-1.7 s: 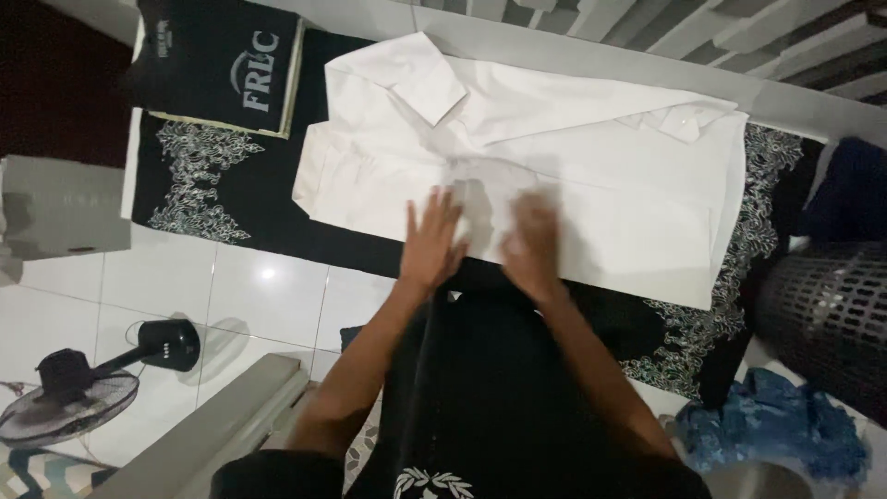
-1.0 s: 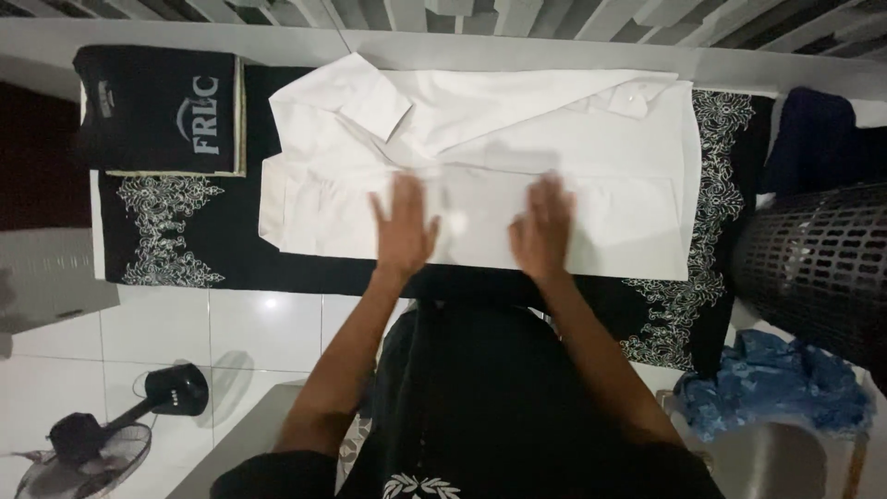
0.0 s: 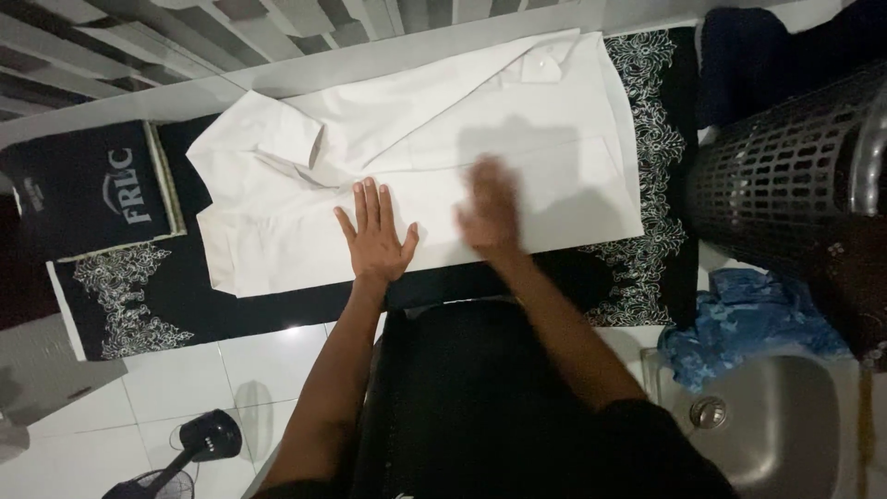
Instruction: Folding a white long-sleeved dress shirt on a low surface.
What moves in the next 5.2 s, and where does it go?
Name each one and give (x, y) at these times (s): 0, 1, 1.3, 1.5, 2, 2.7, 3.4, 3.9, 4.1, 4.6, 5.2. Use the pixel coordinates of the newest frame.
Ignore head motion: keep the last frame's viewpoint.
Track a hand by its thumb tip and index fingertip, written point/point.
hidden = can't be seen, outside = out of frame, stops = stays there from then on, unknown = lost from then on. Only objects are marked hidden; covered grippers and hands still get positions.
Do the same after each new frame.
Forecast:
white long-sleeved dress shirt: (416, 169) (416, 169) (416, 169) (416, 169) (416, 169) (412, 177) (333, 184) (383, 183) (396, 183) (412, 174) (411, 177)
left hand: (414, 225)/(380, 187) (411, 225)/(377, 187) (409, 224)/(376, 187) (409, 226)/(380, 187) (313, 261)/(264, 225) (297, 254)/(243, 226) (274, 240)/(267, 228) (242, 240)/(307, 211) (240, 243)/(306, 207) (267, 244)/(287, 227) (262, 259)/(279, 245)
right hand: (459, 209)/(473, 163) (480, 223)/(476, 192) (569, 169)/(588, 137) (484, 218)/(486, 181) (511, 211)/(521, 183) (301, 143)/(316, 120) outside (556, 149)/(554, 136) (613, 186)/(613, 175) (603, 176)/(608, 168) (526, 146)/(531, 134)

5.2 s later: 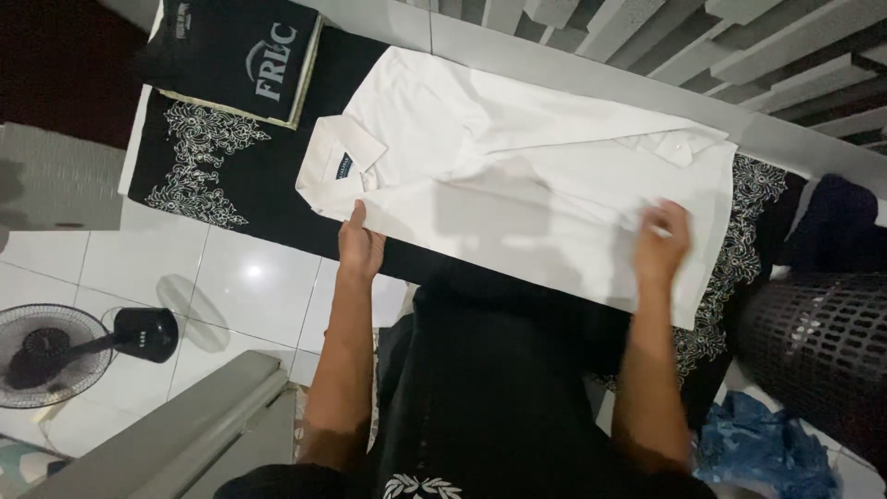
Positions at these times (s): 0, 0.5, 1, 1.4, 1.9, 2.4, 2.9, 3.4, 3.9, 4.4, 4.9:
left hand: (357, 201)/(373, 194) (357, 199)/(365, 193) (370, 202)/(377, 199) (362, 205)/(372, 200) (360, 204)/(367, 199) (358, 202)/(369, 198) (354, 199)/(359, 193) (369, 205)/(344, 197) (460, 210)/(437, 171) (492, 206)/(482, 157) (498, 210)/(473, 150)
right hand: (649, 211)/(658, 202) (482, 152)/(489, 142) (478, 165)/(485, 148) (488, 164)/(492, 146) (517, 182)/(521, 166) (631, 251)/(640, 242) (672, 261)/(691, 239) (682, 262)/(710, 239) (691, 258)/(718, 240) (516, 237)/(523, 205) (619, 264)/(659, 240)

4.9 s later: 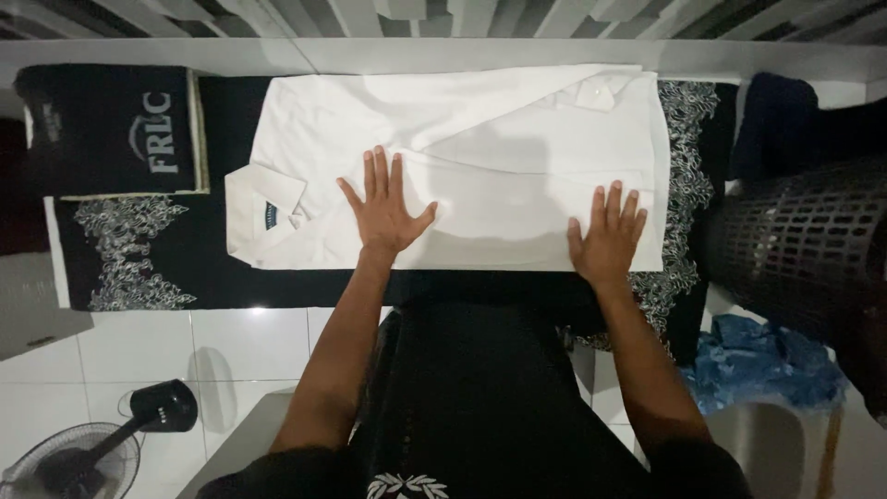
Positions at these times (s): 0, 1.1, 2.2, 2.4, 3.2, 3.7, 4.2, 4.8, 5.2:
left hand: (436, 206)/(394, 155) (414, 208)/(392, 181) (351, 238)/(319, 216) (313, 248)/(266, 226) (306, 245)/(249, 238) (426, 225)/(409, 185) (422, 225)/(403, 187) stops
right hand: (571, 223)/(602, 189) (568, 213)/(603, 182) (361, 225)/(345, 191) (399, 191)/(390, 149) (467, 210)/(472, 173) (462, 223)/(471, 183) (543, 202)/(569, 173) (603, 219)/(612, 191) (470, 235)/(473, 205)

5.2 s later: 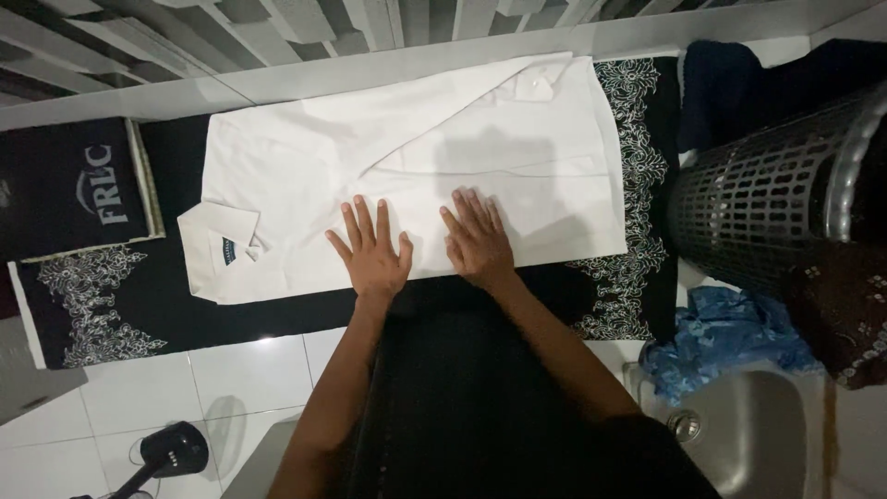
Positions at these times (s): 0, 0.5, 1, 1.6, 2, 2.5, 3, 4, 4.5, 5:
left hand: (403, 234)/(380, 200) (401, 235)/(378, 200) (402, 234)/(378, 201) (344, 262)/(303, 226) (237, 279)/(166, 282) (241, 284)/(215, 277) (226, 279)/(216, 285) (378, 229)/(350, 200) (388, 194)/(341, 173) (378, 156)/(375, 143)
right hand: (453, 236)/(451, 206) (592, 204)/(615, 176) (564, 211)/(579, 178) (527, 204)/(538, 173) (524, 207)/(535, 176) (527, 205)/(535, 172) (528, 200)/(538, 168) (465, 224)/(464, 193) (578, 160)/(585, 139) (582, 84)/(606, 63)

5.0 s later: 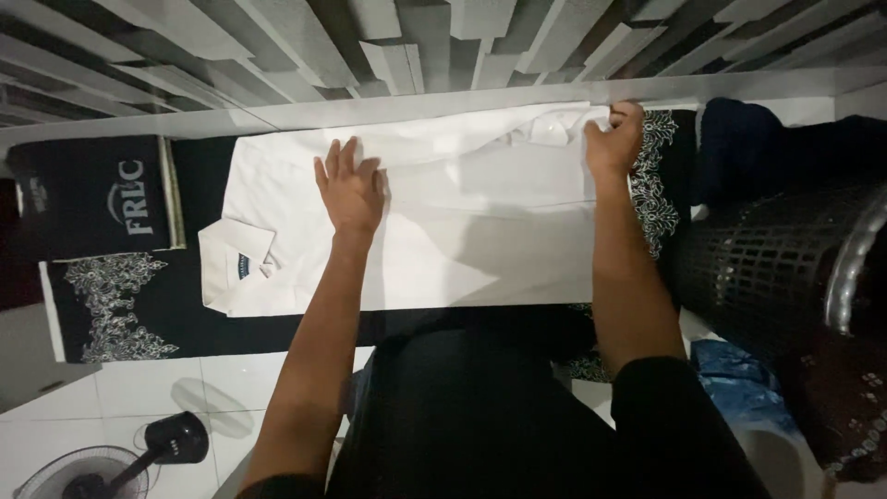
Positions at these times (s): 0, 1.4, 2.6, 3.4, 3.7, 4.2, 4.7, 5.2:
white long-sleeved dress shirt: (416, 212) (437, 227) (433, 216) (427, 219) (421, 225) (423, 229) (430, 232) (435, 237)
left hand: (378, 175)/(376, 163) (312, 282)/(341, 272) (298, 251)/(275, 259) (276, 243)/(261, 232) (284, 298)/(280, 283) (280, 281)/(289, 284) (276, 293)/(284, 297) (273, 297)/(279, 306)
right hand: (590, 121)/(616, 103) (624, 210)/(624, 199) (454, 318)/(453, 313) (593, 210)/(592, 200) (594, 229)/(592, 219) (605, 244)/(601, 240) (620, 248)/(618, 243) (628, 254)/(639, 245)

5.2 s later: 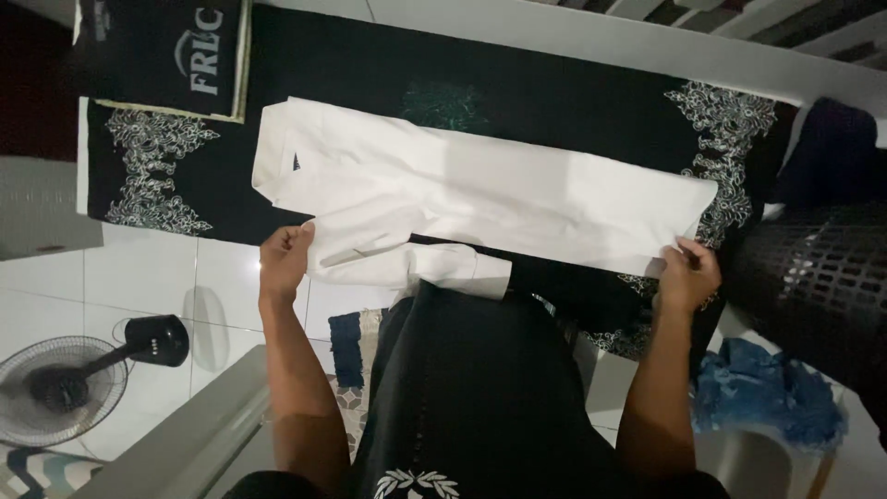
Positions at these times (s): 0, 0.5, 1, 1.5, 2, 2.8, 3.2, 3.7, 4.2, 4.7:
white long-sleeved dress shirt: (485, 194) (472, 195) (470, 194) (475, 188) (480, 178) (480, 172) (480, 172) (480, 172) (480, 172) (465, 149)
left hand: (310, 226)/(313, 237) (296, 165)/(279, 164) (289, 126)/(275, 126) (304, 130)/(278, 120) (321, 164)/(280, 137) (429, 165)/(409, 127) (465, 194)/(434, 118) (462, 181)/(434, 116) (340, 225)/(280, 223) (283, 80)/(286, 70)
right hand: (668, 248)/(681, 240) (689, 219)/(694, 217) (678, 179)/(706, 172) (692, 164)/(712, 160) (668, 201)/(713, 176) (615, 174)/(640, 147) (517, 187)/(548, 154) (470, 200)/(483, 149) (570, 213)/(567, 180) (667, 90)/(675, 85)

